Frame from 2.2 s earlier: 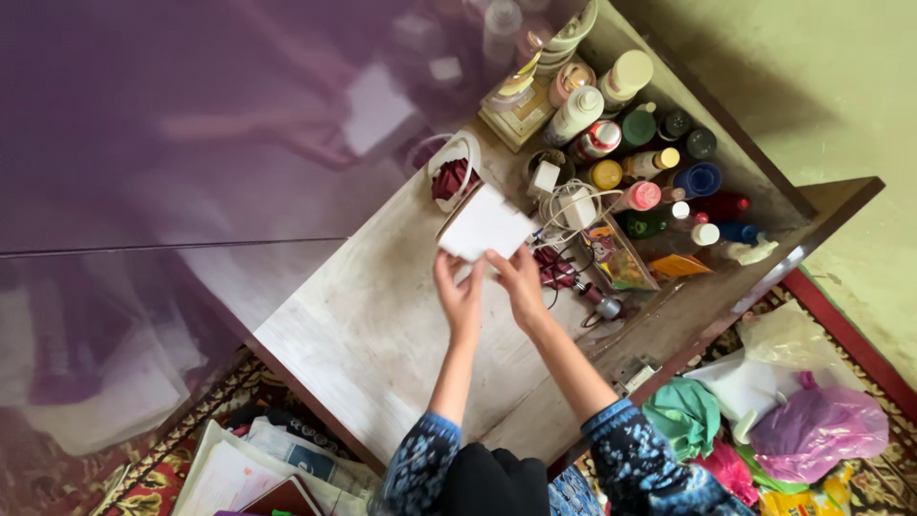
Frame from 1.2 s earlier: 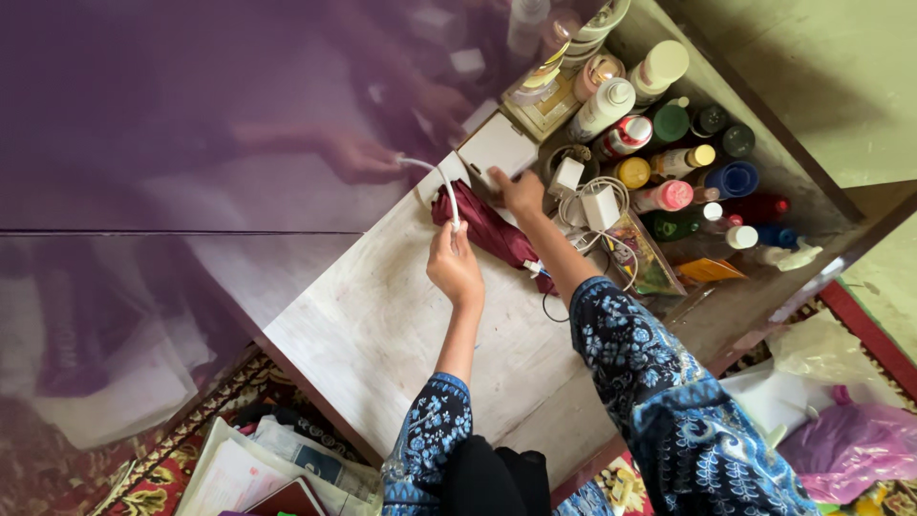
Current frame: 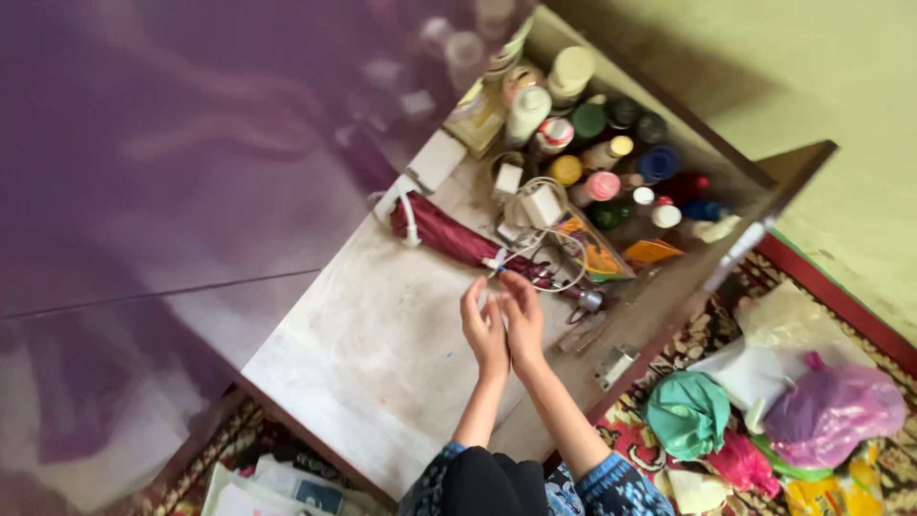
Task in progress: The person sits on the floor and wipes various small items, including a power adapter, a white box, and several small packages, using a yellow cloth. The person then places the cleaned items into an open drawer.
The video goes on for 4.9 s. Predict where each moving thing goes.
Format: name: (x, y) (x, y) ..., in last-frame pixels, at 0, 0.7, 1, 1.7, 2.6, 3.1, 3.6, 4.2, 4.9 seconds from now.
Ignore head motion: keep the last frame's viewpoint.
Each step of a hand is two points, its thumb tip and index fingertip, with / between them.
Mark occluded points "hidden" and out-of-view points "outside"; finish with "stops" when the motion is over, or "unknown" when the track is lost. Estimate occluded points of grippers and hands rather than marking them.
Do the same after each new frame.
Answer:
stack of colorful packets: hidden hidden hidden outside outside outside outside outside (451, 179)
left hand: (492, 296)/(482, 278) (672, 428)/(683, 395) outside outside outside outside outside (631, 476)/(611, 410) (440, 208)/(437, 194)
right hand: (506, 297)/(506, 276) (684, 432)/(737, 402) outside outside outside outside outside (658, 510)/(669, 457) (469, 183)/(464, 180)

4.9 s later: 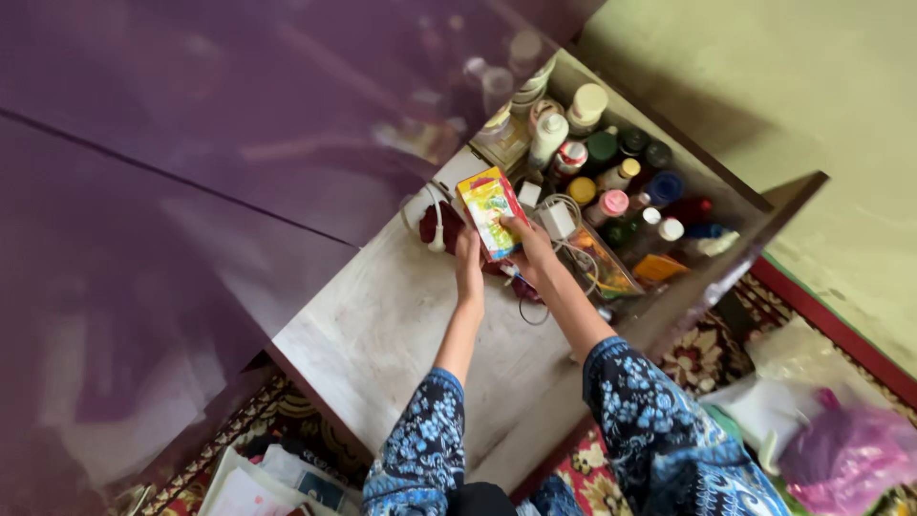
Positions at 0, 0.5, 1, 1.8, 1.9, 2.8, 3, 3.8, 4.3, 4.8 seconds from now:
folded maroon umbrella: (491, 261) (491, 261) (491, 261) (491, 261) (491, 261) (488, 262) (490, 266) (495, 257) (491, 245) (513, 248)
stack of colorful packets: (491, 214) (464, 179) (465, 188) (471, 172) (468, 177) (473, 172) (482, 166) stops
left hand: (478, 239)/(474, 226) (510, 329)/(489, 294) (497, 325)/(490, 297) (507, 337)/(497, 297) (497, 307)/(492, 284) (494, 268)/(479, 238) (493, 270)/(483, 245) (491, 264)/(477, 255) (464, 269)/(439, 263) (446, 231)/(444, 244)
right hand: (506, 218)/(500, 215) (472, 183)/(477, 187) (477, 195)/(477, 200) (489, 185)/(486, 192) (486, 197)/(485, 198) (481, 197)/(484, 198) (493, 208)/(497, 203) (513, 270)/(513, 244) (514, 288)/(526, 258) (524, 323)/(533, 300)

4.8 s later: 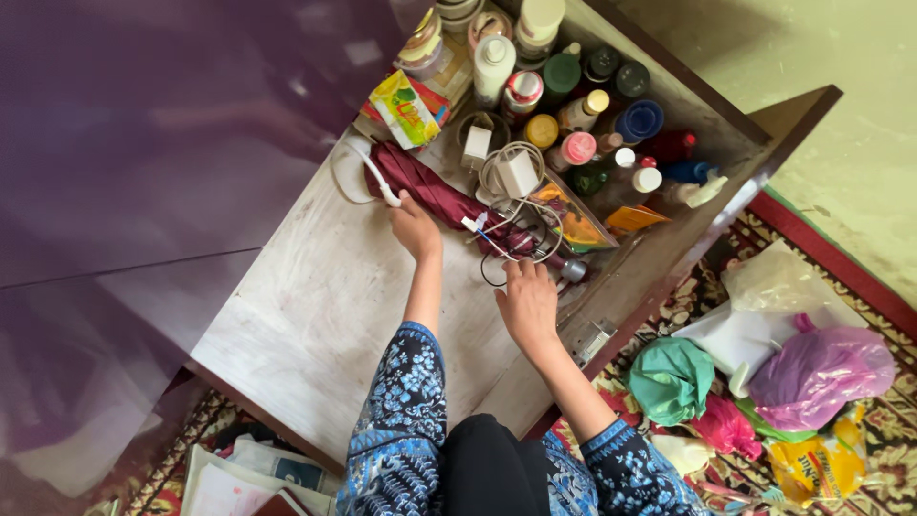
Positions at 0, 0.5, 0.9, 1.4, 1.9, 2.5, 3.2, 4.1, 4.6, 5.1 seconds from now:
small white gooseneck lamp: (362, 168) (388, 165) stops
small bright pink bundle: (725, 427) (725, 427) (725, 427) (725, 427) (725, 427) (769, 437) (760, 474) (531, 268) (529, 203) (534, 206)
left hand: (405, 193)/(406, 206) (508, 277)/(501, 256) (675, 431)/(691, 406) outside outside (668, 511)/(680, 494) outside/(734, 512) (528, 305)/(504, 265) (526, 235)/(506, 196) (522, 238)/(498, 197)
right hand: (500, 295)/(508, 269) (549, 304)/(567, 265) (686, 451)/(740, 431) outside outside (765, 459)/(841, 474) outside (528, 309)/(555, 256) (530, 230)/(547, 189) (530, 238)/(536, 201)

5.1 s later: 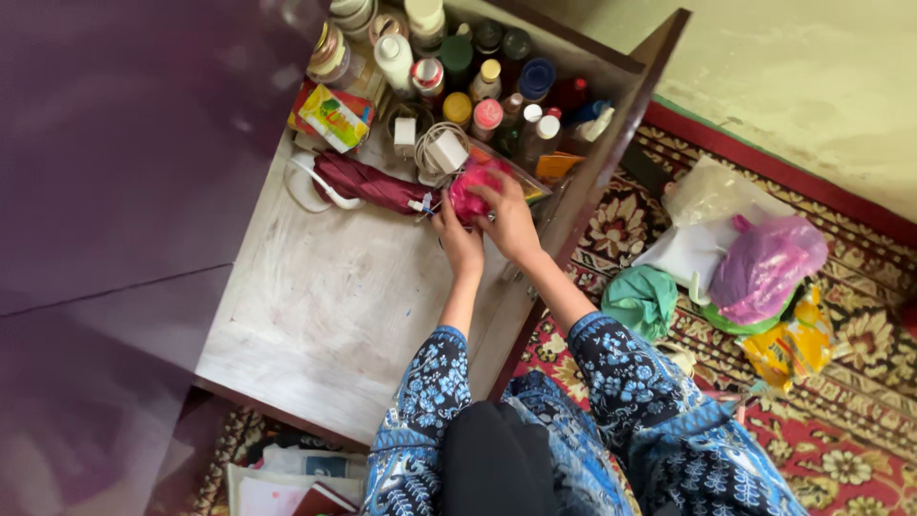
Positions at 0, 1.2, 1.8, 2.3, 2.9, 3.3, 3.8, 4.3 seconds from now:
small bright pink bundle: (477, 191) (491, 201) (485, 200) (542, 227) stops
left hand: (475, 221)/(443, 191) (486, 216)/(452, 185) (485, 211)/(451, 211) (533, 297)/(532, 274) (659, 325)/(650, 290) (743, 464)/(739, 414) outside unknown
right hand: (478, 221)/(472, 188) (555, 299)/(555, 277) (545, 292)/(545, 268) (561, 315)/(571, 272) (718, 344)/(760, 290) outside outside unknown

